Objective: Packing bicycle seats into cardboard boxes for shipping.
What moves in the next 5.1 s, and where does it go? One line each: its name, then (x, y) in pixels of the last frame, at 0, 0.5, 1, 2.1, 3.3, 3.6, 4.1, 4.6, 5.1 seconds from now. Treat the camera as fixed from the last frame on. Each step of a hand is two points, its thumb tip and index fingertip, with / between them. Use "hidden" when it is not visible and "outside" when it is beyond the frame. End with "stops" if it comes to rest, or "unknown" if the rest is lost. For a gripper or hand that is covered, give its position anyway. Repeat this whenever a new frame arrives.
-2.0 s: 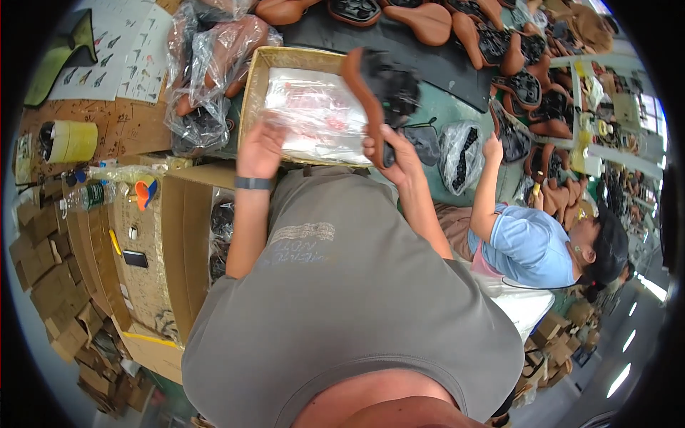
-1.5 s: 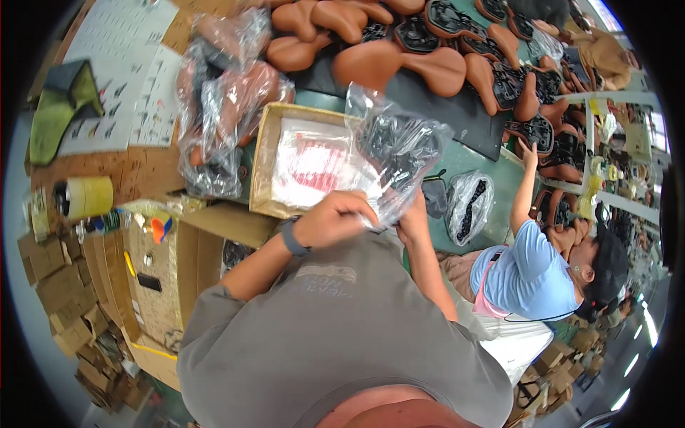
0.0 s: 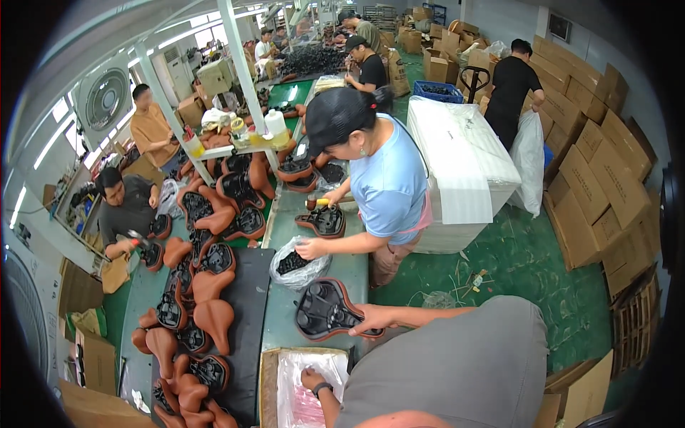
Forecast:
brown bicycle seat: (330, 310) (282, 371) (285, 364) outside outside stops
clear plastic bag: (310, 391) (314, 408) (307, 415) outside outside stops
brown bicycle seat: hidden hidden (187, 408) (186, 389) (251, 397) (246, 385) (296, 281) (339, 286) (332, 297)
clear plastic bag: hidden hidden hidden (254, 344) (254, 344) (254, 344) (254, 344) (250, 343) (304, 381)
left hand: (308, 368)/(311, 368) (301, 403)/(305, 403) outside outside (250, 405)/(245, 412) (257, 396)/(253, 398) (279, 350)/(271, 344) (239, 356)/(243, 362) (325, 393)/(330, 395)
right hand: (350, 333)/(345, 323) (317, 380)/(303, 373) (322, 381)/(315, 382) (209, 390)/(192, 376) (328, 344)/(322, 339) (322, 340)/(317, 334) (318, 312)/(317, 301) (360, 301)/(362, 299) (359, 302)/(352, 299)

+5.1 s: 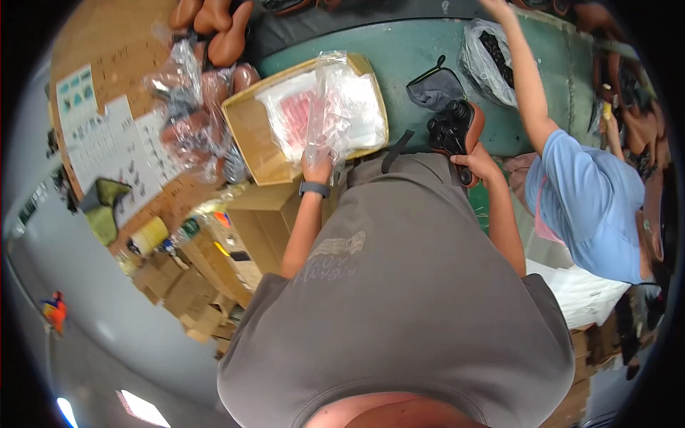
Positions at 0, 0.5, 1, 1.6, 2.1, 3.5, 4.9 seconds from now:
brown bicycle seat: (458, 131) (456, 140) (443, 136) (441, 141) (380, 133) (228, 68) (170, 81)
clear plastic bag: (330, 107) (330, 98) (324, 101) (326, 106) (333, 129) (224, 65) (174, 77)
brown bicycle seat: hidden hidden hidden hidden hidden (212, 2) (445, 156)
left hand: (322, 142)/(322, 147) (331, 109)/(315, 94) (291, 101)/(272, 100) (318, 156)/(319, 150) (376, 166)/(378, 160) (148, 107)/(148, 100) (364, 105)/(368, 106)
right hand: (454, 159)/(458, 143) (449, 167)/(462, 151) (437, 167)/(462, 149) (438, 173)/(461, 153) (383, 205)/(380, 174) (242, 51)/(249, 41) (440, 175)/(452, 161)

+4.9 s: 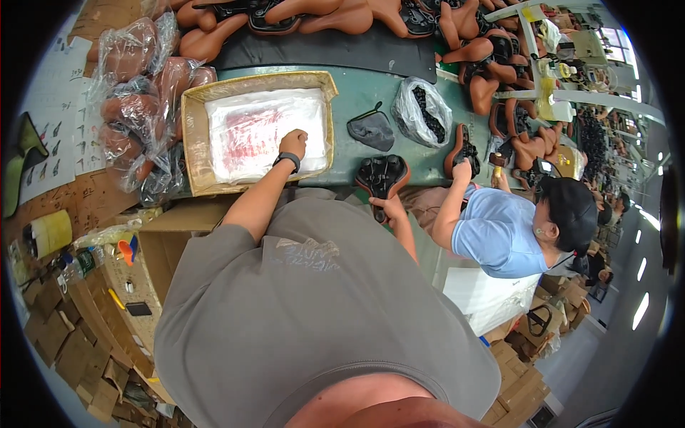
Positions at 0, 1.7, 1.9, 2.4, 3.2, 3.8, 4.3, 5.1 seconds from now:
brown bicycle seat: (382, 180) (108, 67) (138, 42) stops
clear plastic bag: (268, 134) (114, 66) (140, 44) stops
brown bicycle seat: hidden (323, 10) (322, 20) (370, 139) (297, 58) stops
clear plastic bag: hidden hidden hidden (270, 140) (296, 51) stops
brown bicycle seat: hidden hidden hidden hidden (367, 129) (383, 169) (324, 142) (359, 142)
clear plastic bag: hidden hidden hidden hidden (269, 137) (264, 140) (278, 153) (314, 114)
left hand: (308, 135)/(309, 136) (105, 123)/(100, 127) (173, 141)/(154, 141) (308, 134)/(301, 135) (313, 140)/(308, 136) (304, 140)/(302, 141) (319, 179)/(312, 185) (335, 113)/(341, 107)
right hand: (375, 198)/(383, 188) (278, 11)/(274, 4) (286, 18)/(286, 4) (389, 168)/(405, 156) (386, 172)/(376, 154) (389, 202)/(382, 190) (353, 189)/(340, 169) (381, 180)/(393, 143)

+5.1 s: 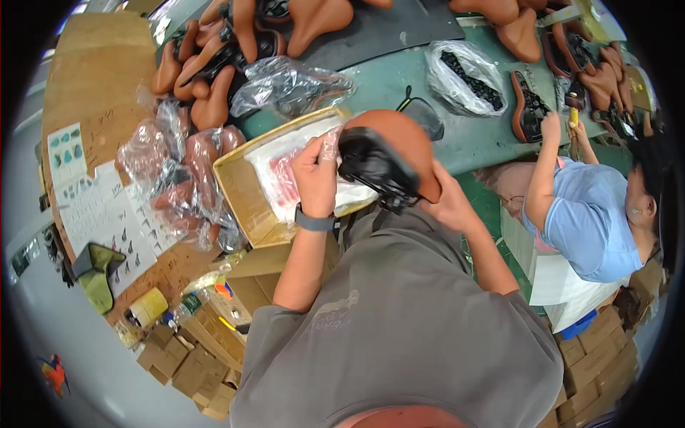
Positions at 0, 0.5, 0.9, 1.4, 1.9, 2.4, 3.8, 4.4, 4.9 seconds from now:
brown bicycle seat: (387, 158) (345, 97) (327, 66) (344, 58) (239, 113) stops
clear plastic bag: (321, 155) (271, 61) (286, 103) (341, 52) (234, 122) (243, 115) stops
brown bicycle seat: outside outside outside outside outside (378, 55) (433, 160) (335, 163) (360, 132)
clear plastic bag: hidden hidden hidden hidden hidden (308, 155) (308, 159) (355, 225) (279, 186)
left hand: (337, 151)/(341, 140) (299, 107)/(303, 83) (251, 68)/(279, 62) (300, 64)/(298, 66) (224, 177)/(228, 176) (309, 147)/(290, 129) (318, 169)/(321, 166) (334, 213)/(343, 211) (271, 179)/(284, 180)
right hand: (418, 203)/(419, 156) (379, 126)/(380, 83) (377, 105)/(357, 77) (367, 97)/(381, 71) (368, 9)/outside (428, 67)/(397, 73) (435, 191)/(433, 186) (353, 202)/(349, 195) (385, 195)/(373, 153)

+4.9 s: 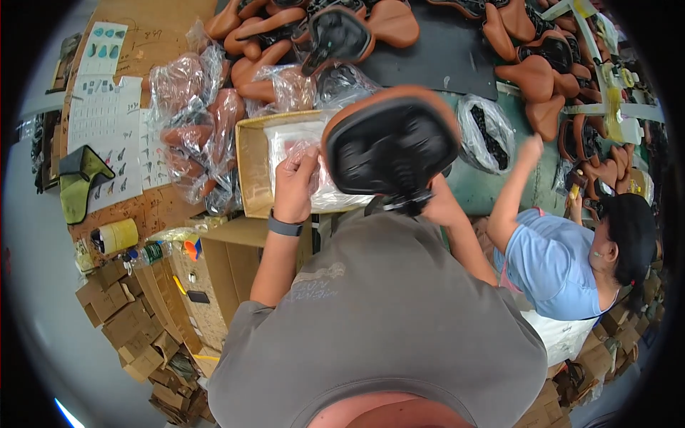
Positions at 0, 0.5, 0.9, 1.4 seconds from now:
brown bicycle seat: (391, 144) (283, 67) (252, 61) (252, 61)
clear plastic bag: (305, 163) (270, 78) (249, 70) (249, 70)
brown bicycle seat: hidden (408, 79) (431, 115) (437, 182)
left hand: (311, 151)/(320, 157) (223, 105)/(231, 107) (303, 151)/(294, 144) (368, 163)/(364, 163)
right hand: (399, 202)/(401, 164) (349, 80)/(353, 51) (408, 133)/(400, 107) (442, 211)/(468, 193)

